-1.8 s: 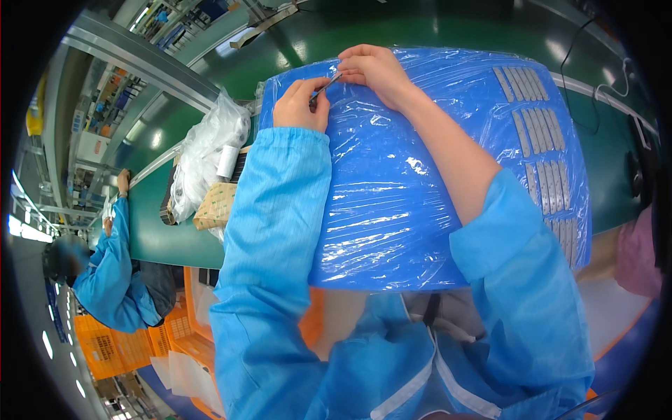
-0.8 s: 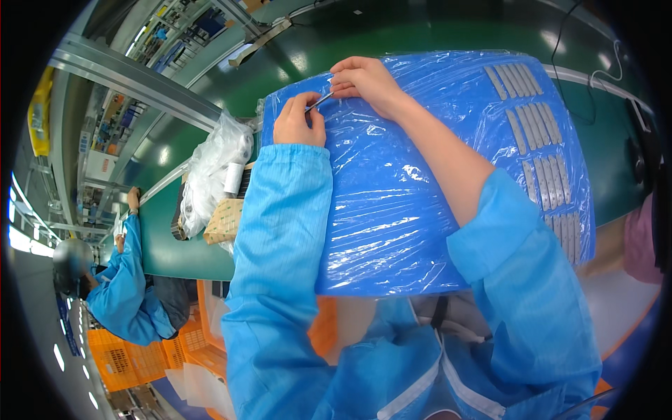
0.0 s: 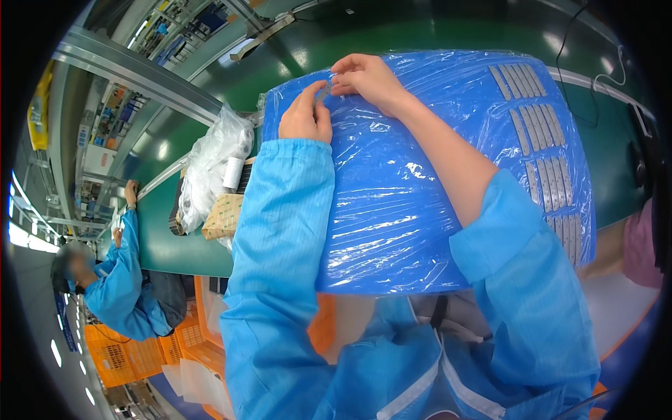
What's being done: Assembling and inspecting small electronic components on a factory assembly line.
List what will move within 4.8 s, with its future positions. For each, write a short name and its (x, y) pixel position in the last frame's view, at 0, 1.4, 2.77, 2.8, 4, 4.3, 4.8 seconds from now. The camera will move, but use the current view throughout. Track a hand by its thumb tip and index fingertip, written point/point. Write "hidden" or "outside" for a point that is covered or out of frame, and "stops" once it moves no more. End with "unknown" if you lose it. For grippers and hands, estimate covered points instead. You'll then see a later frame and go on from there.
left hand: (320, 104)/(322, 84) (322, 107)/(328, 89) (309, 108)/(328, 89) (310, 108)/(329, 90) (319, 108)/(336, 104) (318, 105)/(332, 98) (317, 105)/(313, 93)

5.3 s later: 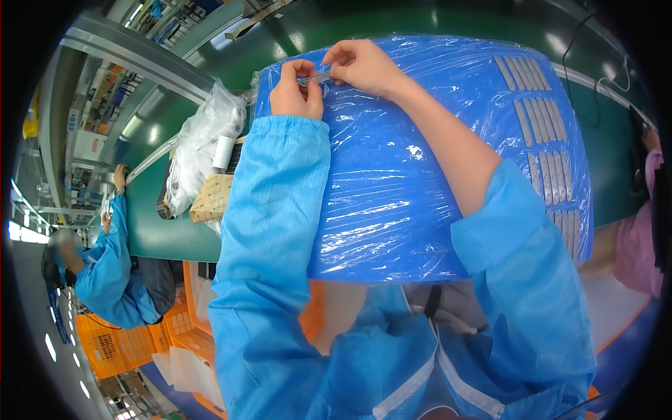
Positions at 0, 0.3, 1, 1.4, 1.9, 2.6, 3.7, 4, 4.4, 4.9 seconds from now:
small gray metal strip: (316, 79) (320, 79) (319, 78) (327, 78) (322, 80) (320, 76) (330, 73) (317, 67) (329, 71) (329, 71)
left hand: (313, 80)/(308, 68) (314, 83)/(310, 68) (318, 82)/(312, 69) (318, 81)/(313, 69) (323, 84)/(309, 65) (314, 80)/(305, 63) (319, 79)/(318, 72) (305, 74)/(299, 69) (317, 79)/(318, 67) (324, 81)/(327, 67)
right hand: (331, 71)/(327, 65) (333, 68)/(328, 64) (332, 64)/(329, 63) (331, 61)/(330, 61) (332, 69)/(327, 62) (335, 70)/(326, 63) (338, 60)/(330, 56) (339, 54)/(329, 55) (339, 48)/(331, 52) (343, 43)/(336, 45)

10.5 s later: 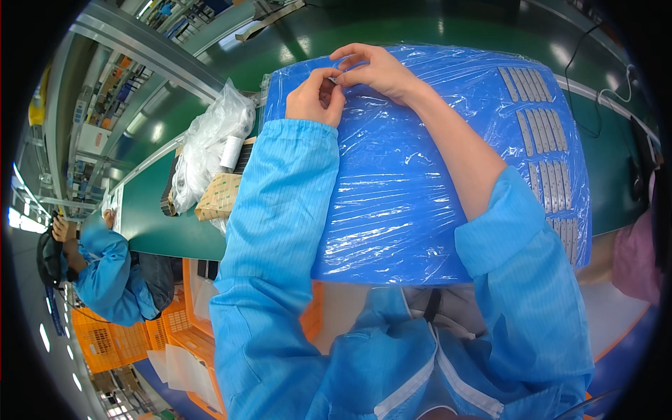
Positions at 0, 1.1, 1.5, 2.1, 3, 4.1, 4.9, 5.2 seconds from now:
left hand: (339, 89)/(338, 76) (325, 85)/(323, 78) (328, 85)/(324, 76) (330, 84)/(325, 73) (338, 88)/(331, 79) (338, 93)/(335, 80) stops
right hand: (337, 82)/(330, 60) (357, 54)/(354, 45) (357, 57)/(352, 48) (351, 57)/(349, 50) unknown

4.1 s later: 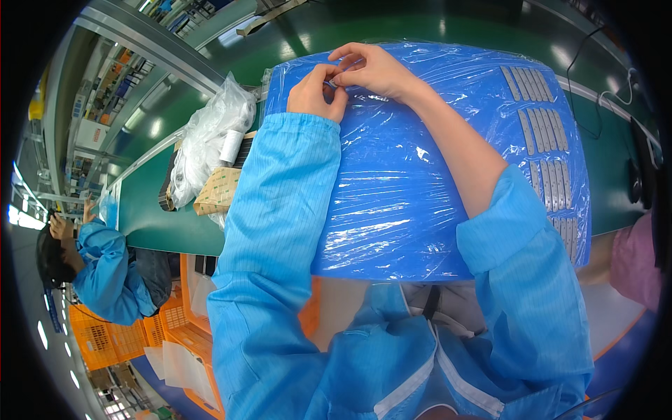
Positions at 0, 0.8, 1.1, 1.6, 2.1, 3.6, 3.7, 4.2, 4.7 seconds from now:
small gray metal strip: (332, 83) (332, 82) (332, 83) (332, 83) (331, 82) (316, 71) (316, 71) (328, 67) outside
left hand: (341, 88)/(338, 75) (341, 88)/(338, 75) (341, 89)/(339, 76) (341, 89)/(338, 75) (339, 87)/(338, 71) (319, 74)/(313, 68) (318, 74)/(312, 69) (320, 73)/(323, 62) (312, 78)/(314, 61)
right hand: (334, 81)/(331, 60) (337, 78)/(332, 57) (337, 80)/(331, 58) (336, 81)/(331, 59) (336, 77)/(333, 57) (316, 70)/(323, 66) (316, 70)/(322, 66) (325, 52)/(325, 52) outside

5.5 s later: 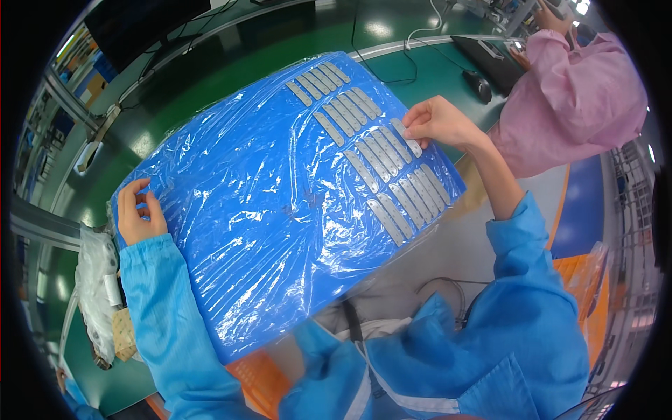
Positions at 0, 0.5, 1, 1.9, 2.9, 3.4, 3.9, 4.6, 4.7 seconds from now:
small gray metal strip: (385, 222) (385, 222) (385, 222) (385, 222) (384, 219) (390, 213) (411, 151) (170, 172) (181, 185)
right hand: (408, 135)/(407, 130) (405, 135)/(403, 130) (404, 136)/(403, 131) (403, 135)/(414, 136) (367, 213)/(366, 210) (373, 209)/(368, 205) (364, 152)/(347, 152) (153, 145)/(150, 147) (152, 156)/(148, 157)

